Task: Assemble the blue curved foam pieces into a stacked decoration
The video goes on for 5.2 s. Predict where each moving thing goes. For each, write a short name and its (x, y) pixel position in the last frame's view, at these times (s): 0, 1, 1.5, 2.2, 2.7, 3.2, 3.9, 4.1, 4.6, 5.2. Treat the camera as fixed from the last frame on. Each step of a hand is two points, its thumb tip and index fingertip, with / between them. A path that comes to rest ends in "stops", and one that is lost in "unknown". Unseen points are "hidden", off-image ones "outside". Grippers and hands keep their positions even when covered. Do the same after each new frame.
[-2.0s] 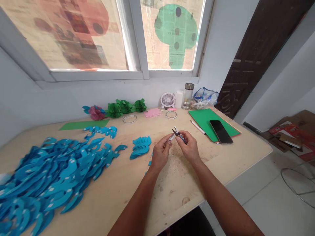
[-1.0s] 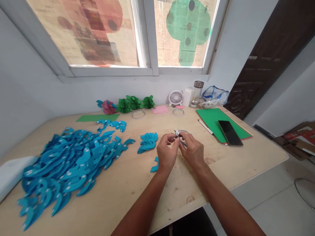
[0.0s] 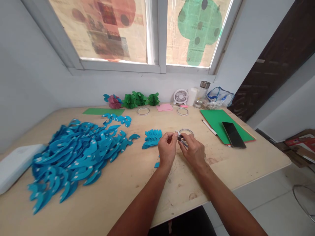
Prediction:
blue curved foam piece: (157, 164) (157, 164) (157, 164) (157, 164) (157, 164) (157, 164) (157, 164) (157, 164) (157, 164) (169, 160)
small white tape piece: (176, 133) (175, 134) (177, 135) (179, 137) (183, 138) (184, 139) (162, 141) (157, 150) (160, 151) (161, 152)
left hand: (177, 134)/(178, 136) (175, 133)/(175, 140) (177, 134)/(176, 140) (180, 136)/(179, 142) (184, 139)/(182, 144) (183, 139)/(181, 145) (163, 138)/(162, 139) (159, 150)/(158, 148) (163, 153)/(160, 148) (163, 153)/(160, 148)
right hand: (180, 142)/(180, 135) (182, 141)/(182, 135) (188, 142)/(189, 139) (187, 138)/(185, 138) (187, 138)/(185, 140) (186, 138)/(188, 140) (185, 139)/(184, 140) (181, 144)/(177, 143) (175, 153)/(171, 152) (173, 155)/(168, 154)

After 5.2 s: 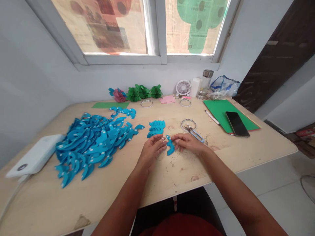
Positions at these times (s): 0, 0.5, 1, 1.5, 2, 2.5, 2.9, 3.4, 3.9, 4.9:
blue curved foam piece: (170, 145) (170, 141) (170, 132) (167, 131) (164, 134) (157, 135) (154, 134) (156, 135) (155, 131) (167, 128)
small white tape piece: (164, 139) (162, 137) (167, 133) (165, 133) (164, 134) (160, 135) (157, 133) (157, 133) (160, 132) hidden
left hand: (166, 140)/(162, 136) (163, 137)/(162, 136) (168, 135)/(170, 132) (166, 134)/(168, 131) (164, 134)/(168, 134) (162, 134)/(166, 134) (158, 131)/(164, 133) (159, 131)/(164, 135) (160, 133)/(165, 133) (167, 137)/(171, 133)
right hand: (175, 142)/(170, 141) (176, 137)/(171, 138) (180, 132)/(174, 131) (179, 133)/(173, 133) (177, 135)/(172, 133) (175, 140)/(166, 136) (174, 140)/(165, 136) (174, 142)/(165, 140) (174, 137)/(169, 136) (174, 135)/(172, 137)

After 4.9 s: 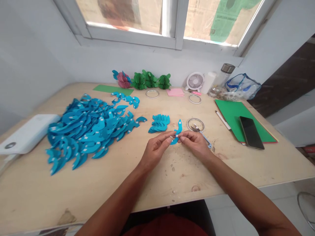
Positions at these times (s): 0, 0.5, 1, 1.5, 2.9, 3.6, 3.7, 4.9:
right hand: (180, 137)/(177, 138) (181, 138)/(177, 139) (181, 138)/(178, 140) (180, 138)/(179, 141) (180, 138)/(181, 141) (177, 139)/(180, 139) (177, 139)/(180, 139) (186, 134)/(184, 135)

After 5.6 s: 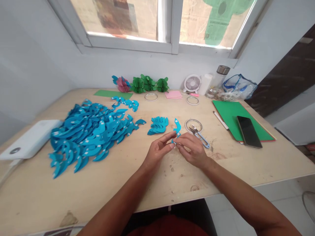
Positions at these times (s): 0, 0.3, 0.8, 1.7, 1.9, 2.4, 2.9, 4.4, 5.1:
left hand: (175, 143)/(177, 133) (176, 145)/(178, 135) (172, 141)/(178, 134) (171, 144)/(177, 132) (170, 145)/(178, 132) (171, 146)/(180, 133) (171, 145)/(179, 133) (171, 146)/(178, 134) (167, 146)/(173, 132)
right hand: (179, 146)/(172, 143) (178, 147)/(173, 146) (181, 142)/(177, 144) (176, 145)/(173, 145) (176, 145)/(174, 146) (176, 145)/(176, 148) (175, 145)/(175, 148) (174, 146)/(174, 150) (176, 143)/(172, 145)

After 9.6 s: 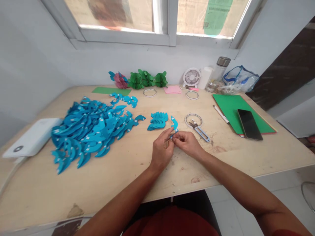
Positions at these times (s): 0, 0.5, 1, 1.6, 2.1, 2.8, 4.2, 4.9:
left hand: (170, 140)/(175, 128) (171, 140)/(176, 128) (171, 141)/(176, 128) (171, 140)/(176, 129) (170, 141)/(176, 129) (168, 139)/(171, 126) (171, 134)/(174, 131) (178, 139)/(180, 129)
right hand: (174, 141)/(172, 143) (175, 141)/(174, 143) (175, 141)/(174, 143) (174, 141)/(172, 143) (173, 141)/(173, 146) (174, 139)/(168, 138) (177, 134)/(177, 136) (176, 138)/(179, 141)

